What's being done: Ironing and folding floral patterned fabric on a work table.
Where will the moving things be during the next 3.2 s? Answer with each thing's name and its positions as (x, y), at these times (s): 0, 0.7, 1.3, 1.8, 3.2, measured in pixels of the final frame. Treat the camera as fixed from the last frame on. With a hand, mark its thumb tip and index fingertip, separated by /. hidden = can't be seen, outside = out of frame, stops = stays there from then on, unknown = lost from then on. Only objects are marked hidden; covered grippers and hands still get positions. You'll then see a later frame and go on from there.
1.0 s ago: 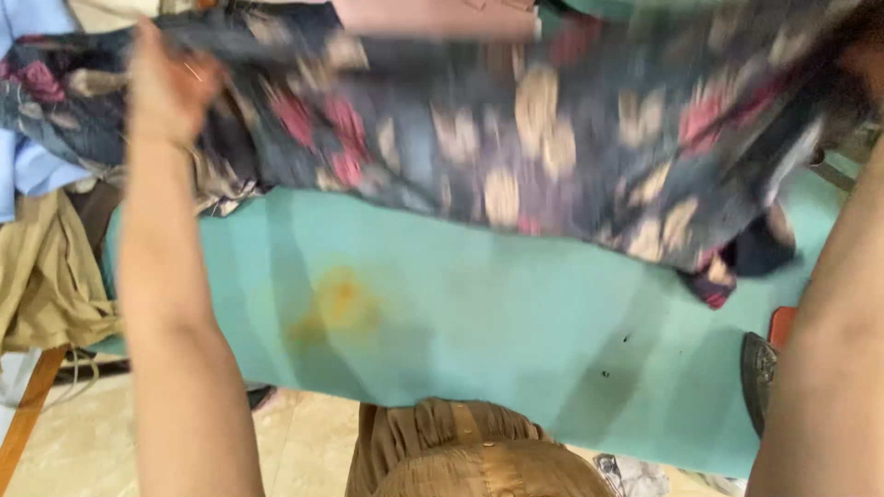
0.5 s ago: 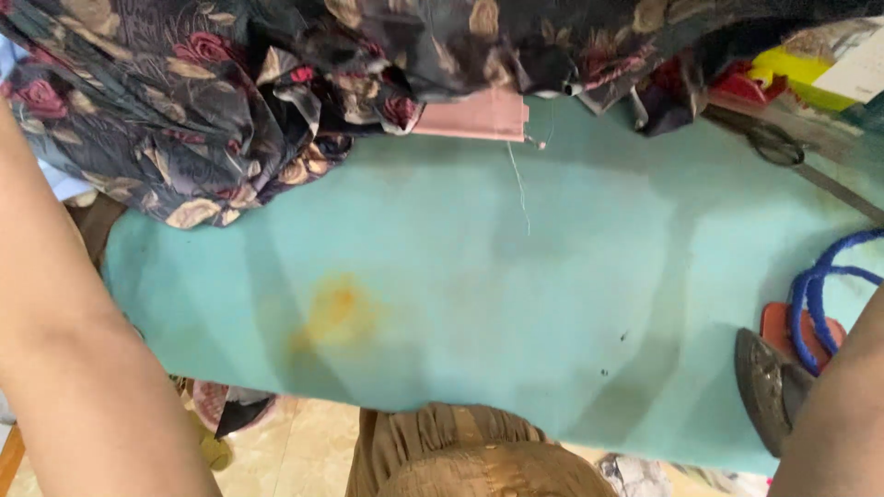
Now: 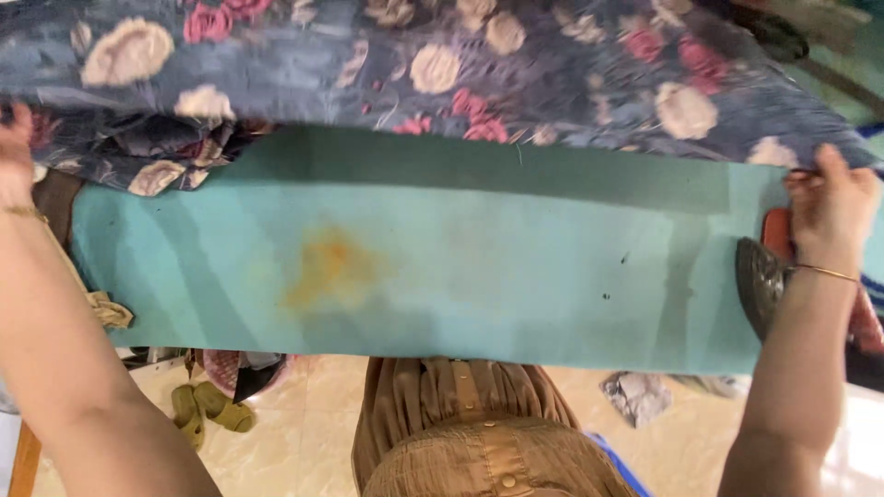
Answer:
dark blue floral fabric: (414, 69) (391, 133) (387, 142) (417, 151) (490, 141)
left hand: (10, 85)/(15, 80) (57, 242)/(54, 236) (105, 312)/(71, 318) (312, 267)/(282, 236) (559, 266)/(558, 252)
right hand: (831, 149)/(830, 157) (687, 241)/(687, 247) (690, 259)/(708, 258) (711, 279)/(725, 270) (745, 251)/(777, 235)

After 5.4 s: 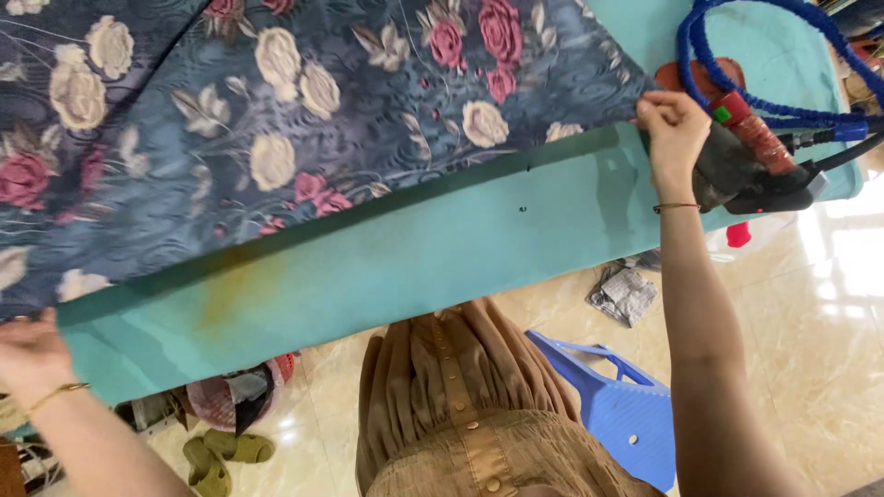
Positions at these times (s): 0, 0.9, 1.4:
dark blue floral fabric: (276, 110) (331, 171) (349, 175)
left hand: outside (143, 341)/(145, 360) (374, 258)/(355, 246)
right hand: (641, 103)/(645, 98) (668, 208)/(671, 204) (616, 147)/(625, 129)

